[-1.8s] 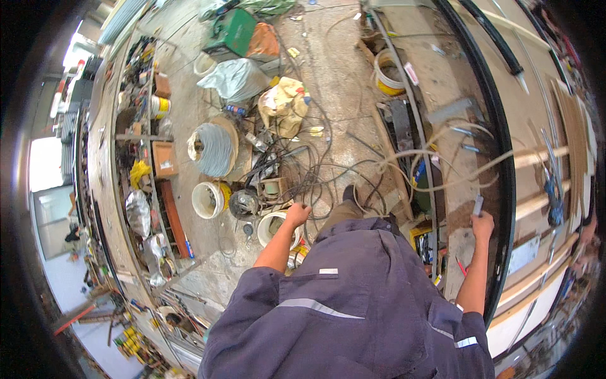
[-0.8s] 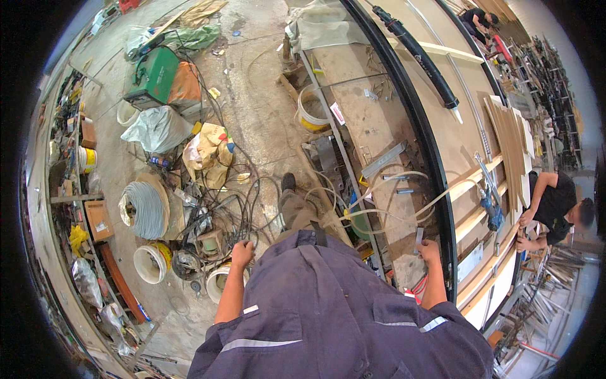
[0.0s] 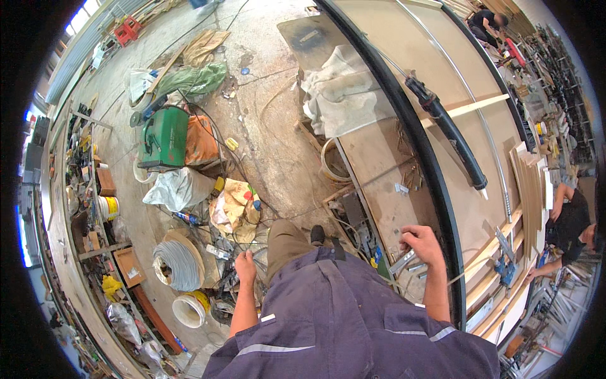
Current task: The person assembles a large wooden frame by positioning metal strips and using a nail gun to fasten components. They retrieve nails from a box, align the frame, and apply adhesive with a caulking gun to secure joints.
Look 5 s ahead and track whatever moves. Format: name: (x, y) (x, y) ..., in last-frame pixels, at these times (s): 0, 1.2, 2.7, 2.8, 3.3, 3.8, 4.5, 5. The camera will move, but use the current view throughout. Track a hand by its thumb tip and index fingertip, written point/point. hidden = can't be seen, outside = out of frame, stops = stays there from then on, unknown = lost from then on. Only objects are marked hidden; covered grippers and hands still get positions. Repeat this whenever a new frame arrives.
short gray nail strip: (403, 244) (329, 181) hidden hidden hidden hidden hidden outside
off-white cloth: (343, 92) (335, 73) (311, 32) (311, 32) hidden hidden hidden hidden
left hand: (248, 251)/(249, 255) (322, 84)/(331, 91) (198, 127)/(199, 133) (196, 113)/(197, 119) (194, 87)/(195, 92) (194, 50)/(195, 55) (178, 18)/(178, 22) (174, 22)/(174, 26)
right hand: (404, 237)/(400, 235) (331, 172)/(331, 173) (261, 55)/(259, 58) (257, 48)/(256, 51) (250, 26)/(251, 30) outside outside outside

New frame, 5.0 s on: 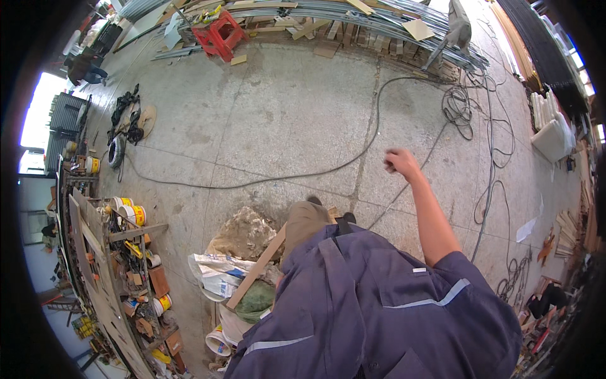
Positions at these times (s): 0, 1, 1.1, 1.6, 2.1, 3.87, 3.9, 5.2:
left hand: (284, 273)/(282, 273) (220, 126)/(222, 132) (217, 125)/(219, 130) (201, 90)/(202, 94) (184, 55)/(187, 60) (207, 23)/(209, 27) (208, 23)/(210, 26) (217, 13)/(215, 15)
right hand: (388, 158)/(385, 160) (312, 73)/(313, 76) (300, 53)/(302, 56) (247, 30)/(249, 32) (240, 26)/(239, 28) (222, 8)/(227, 7) stops

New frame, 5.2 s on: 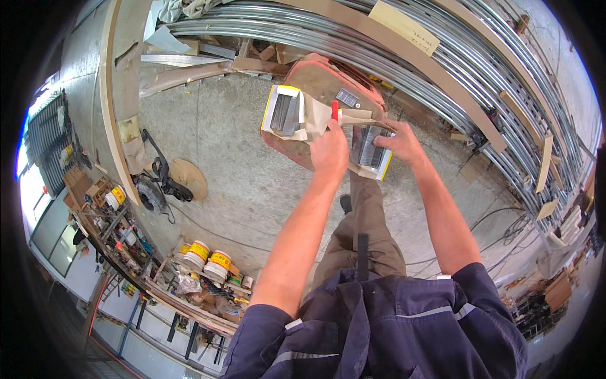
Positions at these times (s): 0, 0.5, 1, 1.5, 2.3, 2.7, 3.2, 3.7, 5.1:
open yellow-edged box of nail strips: (371, 149) (377, 156) (374, 156) (373, 157) (364, 138) (363, 139) (375, 156) (390, 310) (402, 351)
slim red utility knife: (334, 112) (337, 117) (340, 126) (342, 122) (330, 116) (333, 113) (341, 129) (348, 232) hidden
left hand: (340, 133)/(332, 131) (338, 136)/(330, 138) (350, 154)/(342, 143) (346, 144)/(341, 142) (353, 145)/(335, 132) (344, 137)/(331, 127) (347, 153)/(340, 151) (381, 303)/(384, 281) (404, 348)/(404, 343)
right hand: (377, 141)/(374, 125) (386, 148)/(382, 134) (388, 149)/(391, 132) (386, 148)/(385, 133) (374, 131)/(372, 116) (375, 129)/(376, 112) (388, 145)/(390, 130) (408, 289)/(417, 270) (399, 345)/(400, 340)

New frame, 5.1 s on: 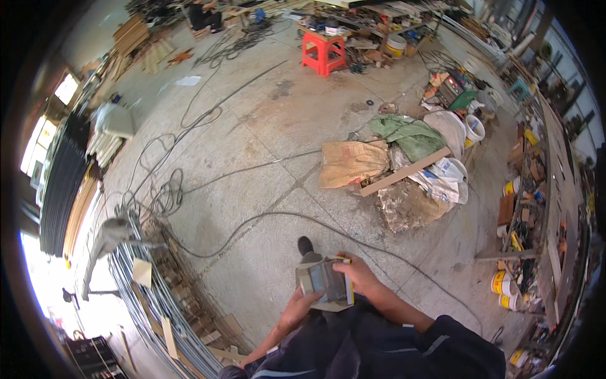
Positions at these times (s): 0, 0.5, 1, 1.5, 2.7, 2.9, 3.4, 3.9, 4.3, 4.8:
open yellow-edged box of nail strips: (327, 283) (329, 153) (310, 79) (329, 42) (389, 10) (402, 10) (425, 15) (442, 17) (453, 17) (456, 17)
left hand: (320, 295)/(321, 283) (320, 155)/(326, 156) (300, 83)/(303, 87) (321, 43)/(325, 47) (384, 7)/(382, 8) (398, 8)/(397, 10) (421, 13)/(421, 15) (438, 15)/(437, 16) (450, 15)/(449, 17) (452, 15)/(451, 16)
right hand: (335, 266)/(333, 256) (350, 148)/(352, 148) (318, 77)/(317, 81) (334, 50)/(337, 53) (390, 18)/(391, 21) (402, 18)/(403, 20) (425, 23)/(427, 26) (443, 23)/(443, 26) (454, 23)/(456, 27) (458, 22)/(457, 23)

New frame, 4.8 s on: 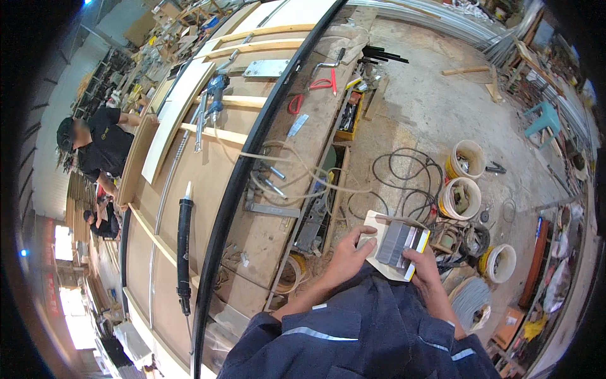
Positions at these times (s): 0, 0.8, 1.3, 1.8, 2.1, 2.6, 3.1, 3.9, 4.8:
open yellow-edged box of nail strips: (396, 246) (407, 107) (380, 65) (369, 41) (368, 27) (359, 25) (362, 30) (359, 21) (359, 21)
long silver nail strip: hidden hidden hidden hidden hidden hidden hidden (352, 15) (317, 41)
left hand: (373, 242)/(372, 233) (393, 97)/(390, 97) (364, 58)/(362, 58) (356, 38)/(353, 38) (358, 26)/(354, 26) (356, 26)/(352, 26) (359, 29)/(350, 33) (350, 14)/(351, 17) (313, 39)/(315, 45)
right hand: (405, 254)/(404, 238) (414, 112)/(411, 108) (388, 68)/(385, 68) (375, 39)/(371, 40) (372, 25)/(369, 26) (370, 20)/(369, 21) (372, 22)/(372, 25) (377, 14)/(376, 17) (332, 24)/(329, 26)

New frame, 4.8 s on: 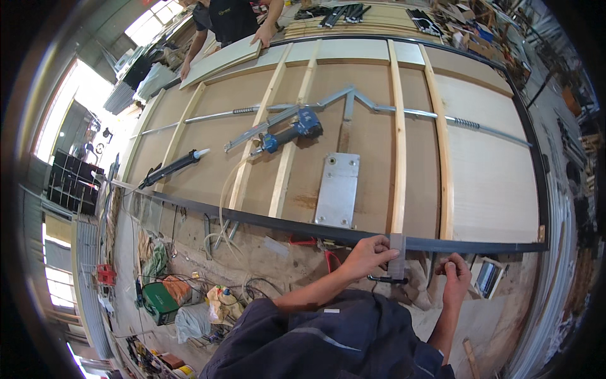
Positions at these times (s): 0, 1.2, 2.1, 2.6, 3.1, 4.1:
blue pneumatic nail gun: (292, 130) (292, 130) (292, 130) (296, 126) (299, 112) (311, 91)
long silver nail strip: (397, 256) (356, 180) (373, 91) (373, 91) (373, 91) hidden
left hand: (397, 251)/(394, 251) (349, 172)/(350, 175) (353, 122)/(353, 122) (286, 145)/(283, 129) (294, 129)/(290, 118) (377, 94)/(371, 91)
right hand: (450, 262)/(447, 257) (444, 233)/(447, 229) (443, 234)/(445, 232) stops

